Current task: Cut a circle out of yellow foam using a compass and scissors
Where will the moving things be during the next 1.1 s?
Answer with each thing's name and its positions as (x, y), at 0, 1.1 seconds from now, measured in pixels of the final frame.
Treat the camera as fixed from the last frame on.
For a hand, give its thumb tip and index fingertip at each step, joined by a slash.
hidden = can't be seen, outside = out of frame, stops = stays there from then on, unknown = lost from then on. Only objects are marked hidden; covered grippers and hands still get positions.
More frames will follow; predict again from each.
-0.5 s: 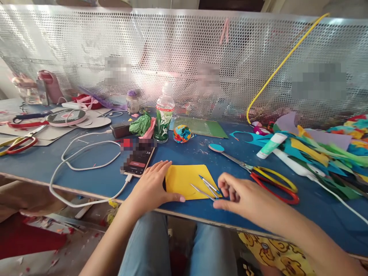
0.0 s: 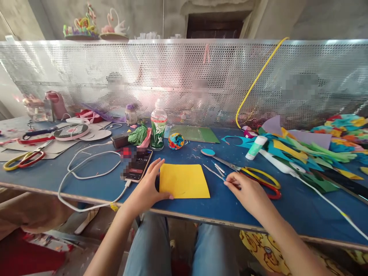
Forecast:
yellow foam sheet: (184, 181) (192, 192)
left hand: (173, 195)/(166, 161) (176, 183)/(167, 159)
right hand: (226, 182)/(229, 186) (228, 180)/(228, 178)

